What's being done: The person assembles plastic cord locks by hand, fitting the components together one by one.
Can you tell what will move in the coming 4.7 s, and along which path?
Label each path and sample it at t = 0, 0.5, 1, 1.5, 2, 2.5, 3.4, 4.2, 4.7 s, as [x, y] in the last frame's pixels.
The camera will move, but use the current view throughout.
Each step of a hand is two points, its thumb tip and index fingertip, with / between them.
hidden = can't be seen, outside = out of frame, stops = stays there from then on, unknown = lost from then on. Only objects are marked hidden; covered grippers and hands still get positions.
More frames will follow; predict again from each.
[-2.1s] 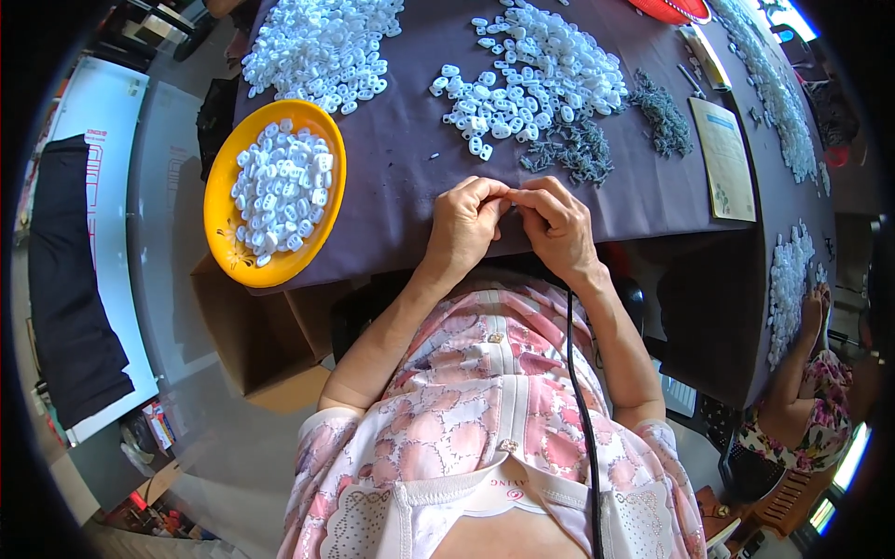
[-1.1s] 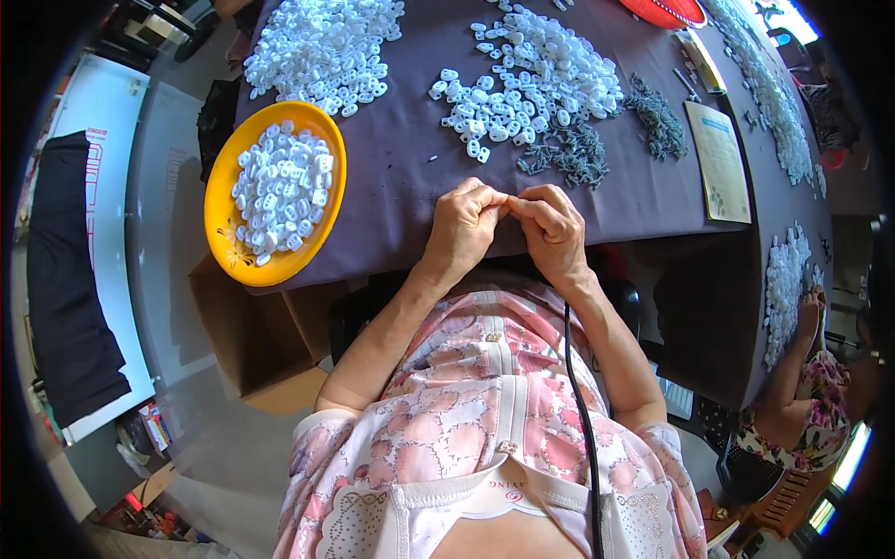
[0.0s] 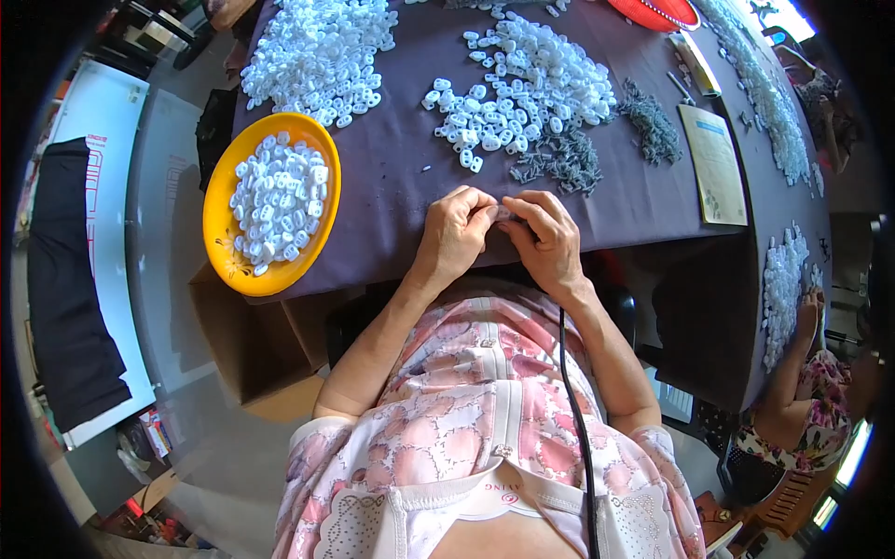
white plastic cord lock: [502, 212] [509, 208] [491, 198] [355, 183] hidden hidden hidden hidden hidden
gray cord lock plunger: hidden hidden hidden hidden hidden hidden [509, 187] [489, 200] [491, 200]
left hand: [494, 208]/[492, 210] [504, 205]/[498, 210] [482, 192]/[484, 198] [347, 185]/[354, 186] [345, 191]/[339, 183] [468, 139]/[464, 131] [477, 171]/[477, 168] [484, 195]/[489, 193] [487, 200]/[489, 196]
right hand: [509, 224]/[512, 204] [540, 184]/[542, 179] [548, 186]/[549, 184] [546, 189]/[541, 184] [541, 191]/[536, 183] [536, 199]/[532, 189] [521, 197]/[518, 189] [495, 205]/[494, 195] [494, 206]/[499, 203]

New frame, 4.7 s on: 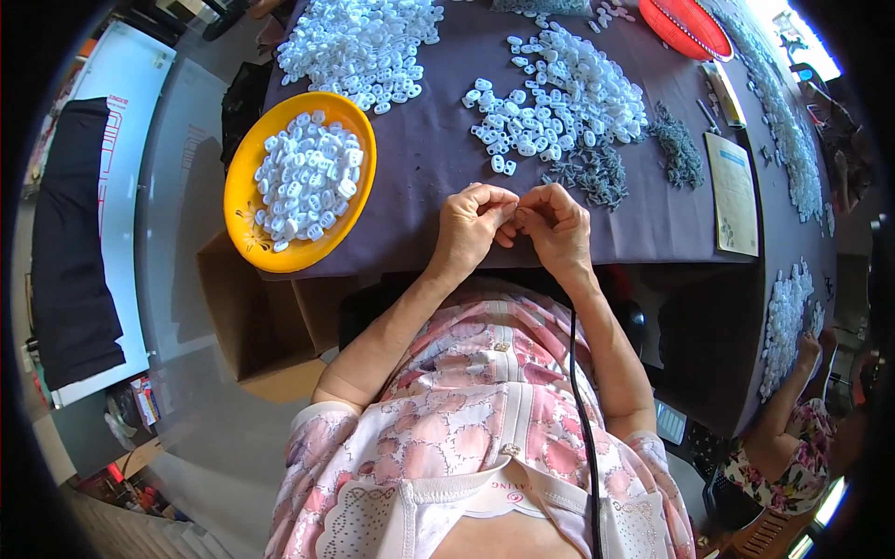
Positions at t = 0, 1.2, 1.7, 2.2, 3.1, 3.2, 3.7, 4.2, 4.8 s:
gray cord lock plunger: [517, 204] [495, 187] [511, 196] [514, 201] hidden hidden hidden hidden hidden
left hand: [513, 203]/[516, 200] [488, 186]/[490, 181] [508, 197]/[505, 191] [510, 196]/[509, 192] [510, 193]/[508, 194] [511, 196]/[508, 193] [519, 210]/[524, 199] [520, 215]/[523, 207] [515, 211]/[518, 213]
right hand: [520, 210]/[525, 208] [516, 188]/[510, 177] [561, 211]/[562, 207] [531, 193]/[529, 181] [518, 201]/[517, 187] [519, 202]/[517, 187] [540, 214]/[531, 203] stops

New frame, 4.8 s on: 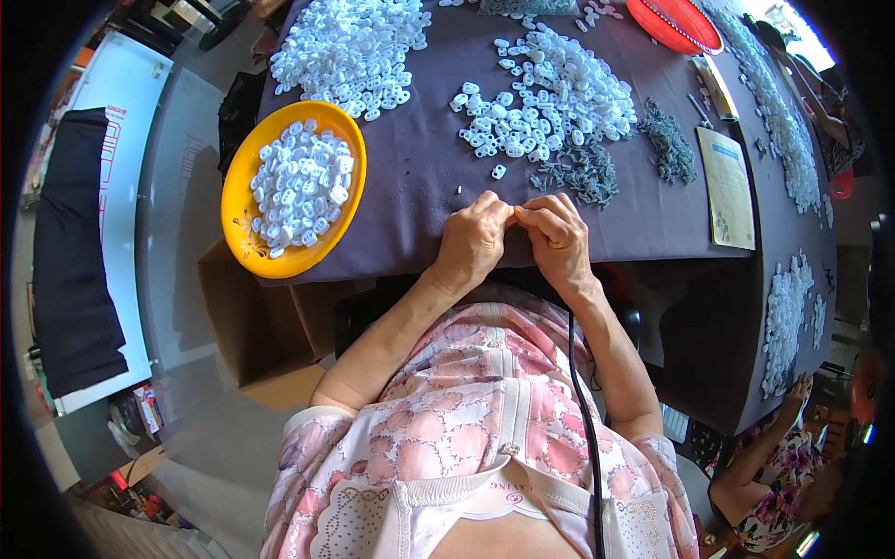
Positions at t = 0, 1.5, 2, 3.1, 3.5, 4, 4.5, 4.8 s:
white plastic cord lock: hidden [511, 206] [373, 157] hidden hidden hidden hidden hidden
left hand: [505, 213]/[508, 214] [503, 196]/[499, 206] [369, 157]/[370, 162] [482, 199]/[479, 196] [492, 201]/[489, 199] [524, 205]/[519, 206] [522, 202]/[522, 213] [516, 199]/[518, 213]
right hand: [527, 219]/[519, 211] [525, 216]/[528, 204] [552, 194]/[548, 177] [558, 205]/[560, 200] [551, 198]/[551, 195] [540, 215]/[540, 204] [536, 213]/[539, 199] [536, 202]/[535, 195]

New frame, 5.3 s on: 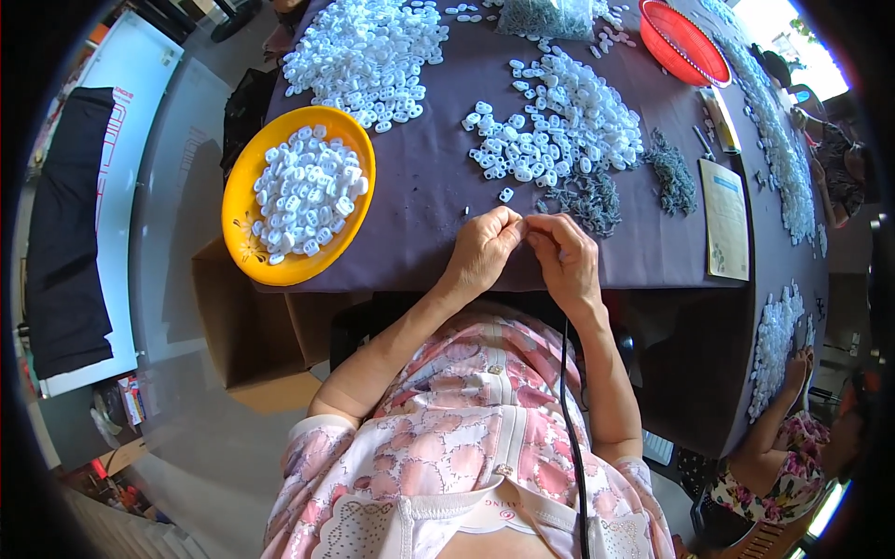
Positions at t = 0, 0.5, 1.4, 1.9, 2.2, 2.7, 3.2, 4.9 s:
white cord lock shell: [506, 194] [507, 195] [521, 228] hidden hidden hidden hidden [507, 201]
left hand: [522, 223]/[518, 233] [505, 197]/[493, 192] [513, 224]/[511, 222] [517, 220]/[518, 226] [514, 223]/[514, 228] [515, 225]/[517, 231] [516, 228]/[517, 232] [509, 223]/[507, 223]
right hand: [536, 234]/[533, 221] [535, 234]/[537, 230] [527, 225]/[529, 221] [525, 225]/[525, 222] [527, 226]/[525, 224] [527, 230]/[524, 229] [524, 233]/[522, 232] [523, 209]/[518, 196]

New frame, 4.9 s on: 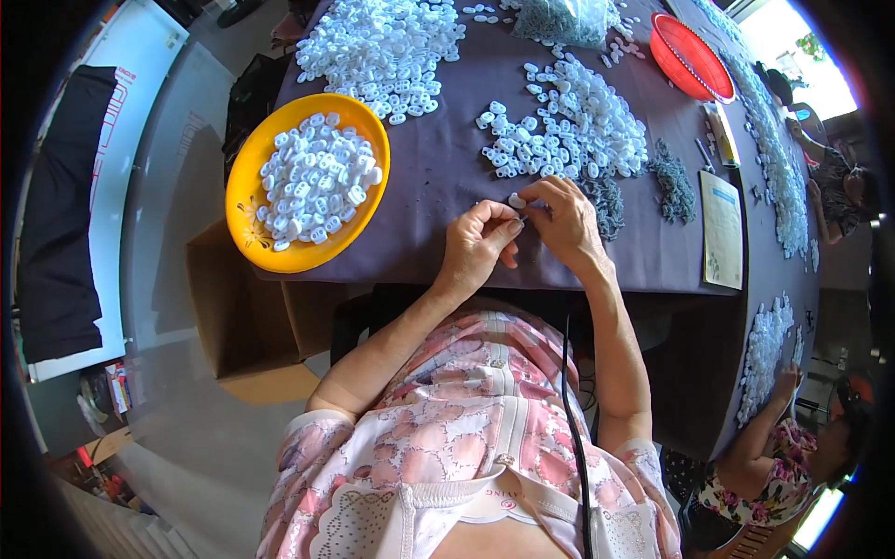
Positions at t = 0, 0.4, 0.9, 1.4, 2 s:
right hand: [531, 209]/[527, 196] [528, 209]/[522, 194] [542, 185]/[539, 178] [532, 211]/[531, 199] [532, 220]/[525, 208]

